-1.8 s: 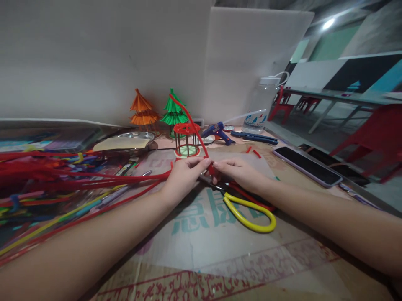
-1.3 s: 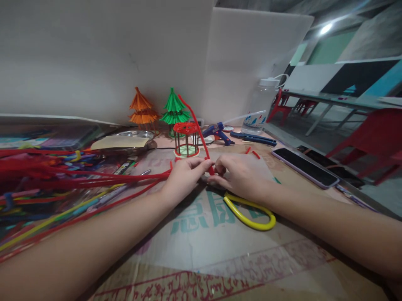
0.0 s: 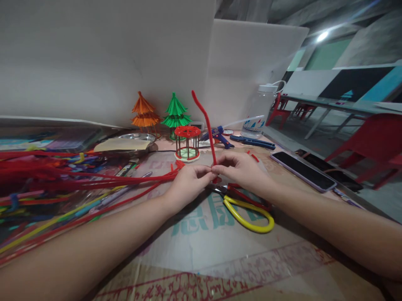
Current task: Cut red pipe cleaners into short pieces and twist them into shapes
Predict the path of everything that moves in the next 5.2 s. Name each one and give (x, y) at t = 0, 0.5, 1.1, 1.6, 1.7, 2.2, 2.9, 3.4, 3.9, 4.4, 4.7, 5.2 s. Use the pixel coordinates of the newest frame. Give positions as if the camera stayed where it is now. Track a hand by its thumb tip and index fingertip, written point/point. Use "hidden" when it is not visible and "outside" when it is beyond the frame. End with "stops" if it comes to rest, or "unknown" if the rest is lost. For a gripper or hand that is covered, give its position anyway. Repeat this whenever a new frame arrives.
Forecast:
scissors with yellow and red handles: (234, 201) (234, 201) (234, 201) (234, 201) (234, 201) (235, 200) (271, 166) (260, 177) stops
long red pipe cleaner: (209, 130) (215, 127) (210, 126) (205, 128) (203, 127) (208, 125) (211, 127) (220, 131) (226, 130) (227, 130) (225, 131) (225, 134)
short red pipe cleaner piece: (214, 173) (216, 174) (213, 167) (212, 167) (212, 167) (210, 165) (212, 167) (215, 171) stops
right hand: (213, 168)/(215, 170) (214, 164)/(216, 168) (215, 165)/(214, 166) (214, 167)/(215, 169) (217, 164)/(216, 168) (244, 211)/(229, 193) (258, 175)/(248, 162) (250, 190)/(241, 177) (248, 191)/(240, 180) (248, 192)/(240, 180) stops

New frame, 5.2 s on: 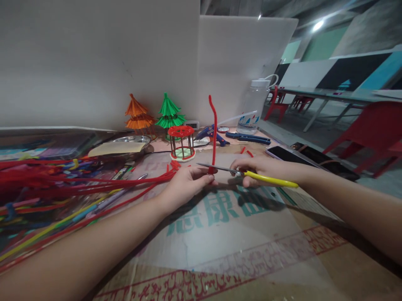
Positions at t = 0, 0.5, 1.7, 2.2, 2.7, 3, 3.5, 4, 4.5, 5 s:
scissors with yellow and red handles: (250, 174) (248, 163) (227, 197) stops
long red pipe cleaner: (215, 132) (221, 152) (221, 152) (225, 151) (227, 145) (222, 138) (209, 141) (211, 143) (210, 144) (201, 143)
short red pipe cleaner piece: (210, 171) (205, 164) (205, 166) (203, 161) (199, 157) (199, 158) (207, 166) (209, 168) (208, 167) (204, 163)
short red pipe cleaner piece: hidden (209, 164) (217, 161) hidden hidden hidden hidden hidden hidden hidden
left hand: (215, 177)/(218, 176) (212, 170)/(214, 171) (212, 172)/(213, 169) (208, 165)/(209, 167) (205, 160)/(206, 164) (205, 161)/(207, 164) (214, 171)/(216, 177) (216, 172)/(217, 179) (215, 172)/(216, 176) (213, 166)/(211, 174)
right hand: (239, 186)/(234, 178) (232, 172)/(232, 164) (218, 162)/(220, 164) (228, 153)/(225, 151) (222, 157)/(219, 156) (218, 160)/(212, 157) (212, 158)/(216, 155) (209, 163)/(211, 165) stops

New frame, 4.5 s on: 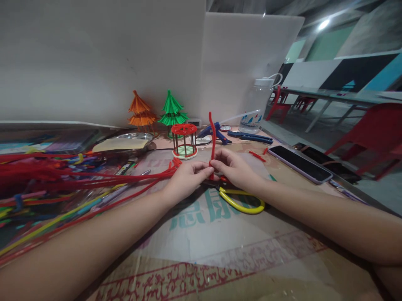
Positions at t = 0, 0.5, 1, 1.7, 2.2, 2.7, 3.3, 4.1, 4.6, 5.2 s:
scissors with yellow and red handles: (229, 191) (229, 191) (229, 191) (229, 191) (229, 191) (229, 191) (229, 191) (229, 191) (228, 190) (244, 171)
long red pipe cleaner: (214, 141) (206, 140) (203, 140) (205, 138) (206, 139) (205, 138) (200, 141) (204, 134) stops
short red pipe cleaner piece: (210, 165) (206, 160) (206, 160) (206, 159) (207, 160) (206, 159) stops
left hand: (218, 169)/(218, 174) (216, 164)/(213, 172) (214, 164)/(211, 171) (214, 164)/(212, 170) (217, 165)/(213, 172) (215, 164)/(212, 170) (212, 161)/(209, 167) stops
right hand: (210, 162)/(213, 163) (211, 160)/(215, 161) (207, 175)/(214, 169) (206, 178)/(212, 169) (210, 174)/(215, 169) (207, 178)/(213, 170) (212, 175)/(213, 170) (211, 174)/(215, 168) (238, 193)/(228, 183) (243, 178)/(234, 168)

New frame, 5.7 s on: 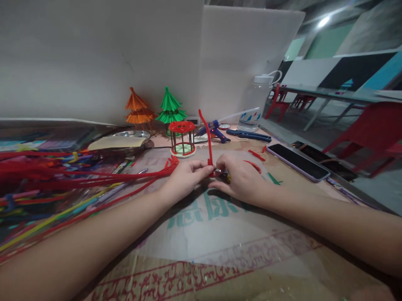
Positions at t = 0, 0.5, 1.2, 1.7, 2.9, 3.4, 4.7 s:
scissors with yellow and red handles: (229, 176) (229, 176) (229, 176) (229, 176) (256, 158) (254, 160) (250, 168)
right hand: (211, 184)/(217, 170) (211, 182)/(217, 174) (210, 181)/(215, 171) (211, 180)/(216, 173) (245, 168)/(240, 155) (251, 173)/(234, 165) (249, 183)/(232, 171)

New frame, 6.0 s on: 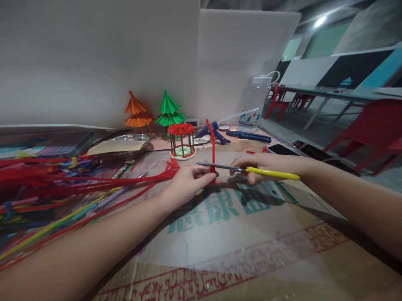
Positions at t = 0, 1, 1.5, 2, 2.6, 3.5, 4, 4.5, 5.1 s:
scissors with yellow and red handles: (251, 171) (224, 194) stops
long red pipe cleaner: (213, 145) (202, 153) (202, 153) (202, 153) (195, 151) (212, 147) (203, 145) stops
short red pipe cleaner piece: (212, 169) (209, 165) (211, 168) (207, 164) (207, 163) (209, 165) (205, 162) (204, 160) hidden
left hand: (218, 175)/(219, 176) (216, 170)/(214, 174) (217, 174)/(216, 180) (213, 168)/(212, 172) (213, 168)/(212, 175) (216, 170)/(216, 177) (213, 167)/(210, 174) stops
right hand: (244, 184)/(231, 175) (218, 182)/(213, 156) (214, 182)/(212, 166) (229, 153)/(223, 148) (206, 150)/(204, 150) (211, 156)/(209, 152) (208, 178)/(199, 159) (208, 178)/(201, 150) (210, 175)/(198, 157)

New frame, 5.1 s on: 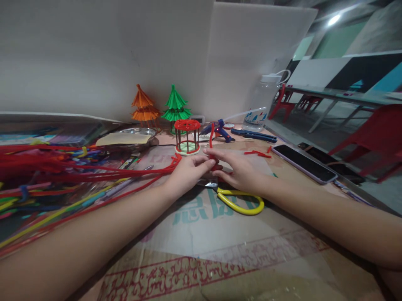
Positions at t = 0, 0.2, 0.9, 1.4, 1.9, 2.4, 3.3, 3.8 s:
long red pipe cleaner: (211, 140) (211, 141) (214, 141) (215, 141) (212, 141) (224, 147) (228, 143) (225, 146)
left hand: (220, 162)/(215, 169) (220, 162)/(215, 168) (221, 163)/(218, 167) (220, 163)/(218, 169) (220, 162)/(218, 164) (223, 169)/(223, 175) (224, 171)/(222, 177) (225, 168)/(221, 172)
right hand: (215, 171)/(205, 152) (214, 173)/(204, 152) (213, 174)/(205, 154) (213, 173)/(205, 155) (213, 177)/(206, 151) (227, 140)/(219, 143) (226, 142)/(220, 145) (273, 145)/(264, 144)

